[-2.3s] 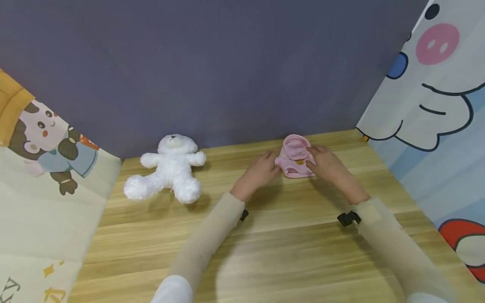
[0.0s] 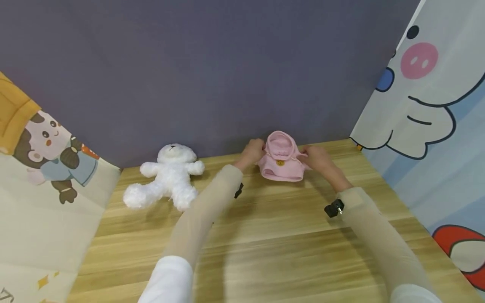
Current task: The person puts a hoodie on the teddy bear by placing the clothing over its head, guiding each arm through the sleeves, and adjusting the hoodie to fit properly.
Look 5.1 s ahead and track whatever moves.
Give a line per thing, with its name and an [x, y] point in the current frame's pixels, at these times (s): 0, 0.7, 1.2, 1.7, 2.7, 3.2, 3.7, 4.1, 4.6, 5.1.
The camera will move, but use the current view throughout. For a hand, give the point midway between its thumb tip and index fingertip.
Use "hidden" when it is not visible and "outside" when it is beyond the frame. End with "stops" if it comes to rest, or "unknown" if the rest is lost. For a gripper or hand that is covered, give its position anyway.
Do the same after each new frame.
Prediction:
pink toy hoodie: [281, 160] [231, 149] [190, 157] [165, 164] [162, 167] [163, 167] [167, 167] [180, 169] [209, 173] [240, 177]
white teddy bear: [172, 175] [172, 175] [172, 175] [172, 175] [172, 175] [163, 173] [165, 175] [178, 180] [211, 187] [245, 193]
left hand: [265, 153] [215, 138] [171, 148] [147, 156] [137, 164] [143, 175] [145, 179] [159, 181] [189, 183] [222, 183]
right hand: [302, 156] [253, 145] [210, 150] [186, 156] [190, 159] [193, 162] [195, 162] [207, 164] [232, 167] [264, 171]

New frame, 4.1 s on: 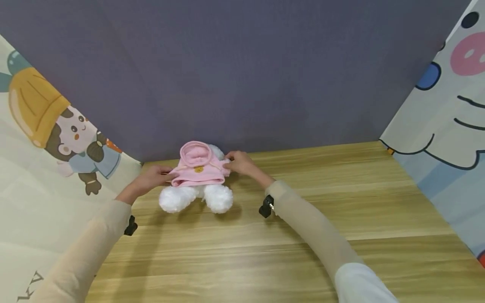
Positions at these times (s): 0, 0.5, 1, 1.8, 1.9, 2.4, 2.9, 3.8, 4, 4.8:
pink toy hoodie: [199, 167] [227, 173] [259, 178] [287, 167] [287, 167] [278, 170] [269, 172] [275, 169] [277, 167] [279, 130]
white teddy bear: [198, 187] [231, 195] [267, 203] [293, 191] [292, 193] [285, 197] [276, 196] [282, 189] stops
left hand: [177, 178] [207, 181] [240, 183] [267, 173] [267, 172] [271, 151] [264, 153] [269, 184] [267, 178] [271, 132]
right hand: [225, 163] [251, 167] [285, 172] [314, 166] [313, 166] [304, 157] [289, 161] [298, 180] [301, 173] [294, 125]

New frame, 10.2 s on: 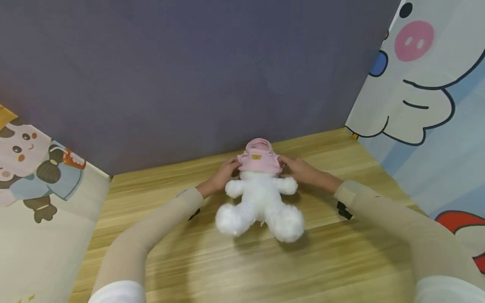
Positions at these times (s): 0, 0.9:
right hand: [282, 170] [278, 158]

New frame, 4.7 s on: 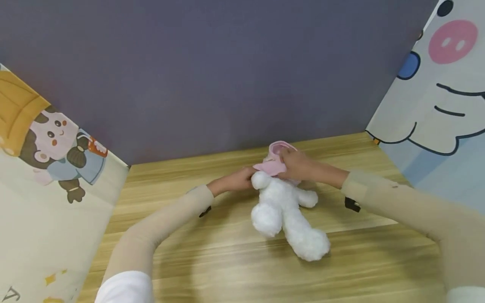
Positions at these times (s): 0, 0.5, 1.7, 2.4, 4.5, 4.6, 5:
pink toy hoodie: [274, 162] [278, 159] [267, 166] [270, 159] [268, 161] [269, 161] [263, 162]
white teddy bear: [280, 199] [281, 198] [275, 198] [278, 186] [273, 187] stops
left hand: [262, 181] [268, 164] [269, 178] [274, 154] [264, 158] [264, 158] [266, 155]
right hand: [283, 166] [292, 175] [279, 170] [283, 162] [291, 158] unknown

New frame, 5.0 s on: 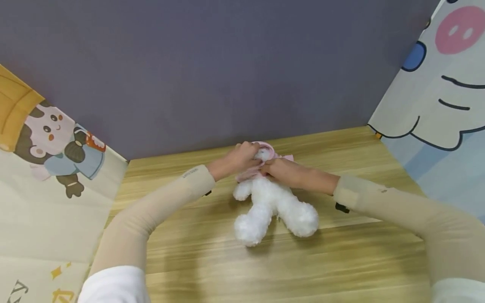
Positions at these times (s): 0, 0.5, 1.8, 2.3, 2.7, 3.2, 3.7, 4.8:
pink toy hoodie: [259, 165] [260, 162] [264, 166] [266, 166] [273, 159] [278, 154] [275, 154] [272, 135]
white teddy bear: [269, 194] [274, 195] [286, 193] [289, 194] [294, 193] [299, 196] [299, 195] [285, 167]
left hand: [262, 157] [275, 157] [247, 182] [259, 184] [266, 183] [276, 176] [277, 175] [252, 161]
right hand: [268, 179] [262, 180] [286, 179] [289, 179] [290, 173] [287, 162] [280, 167] [299, 138]

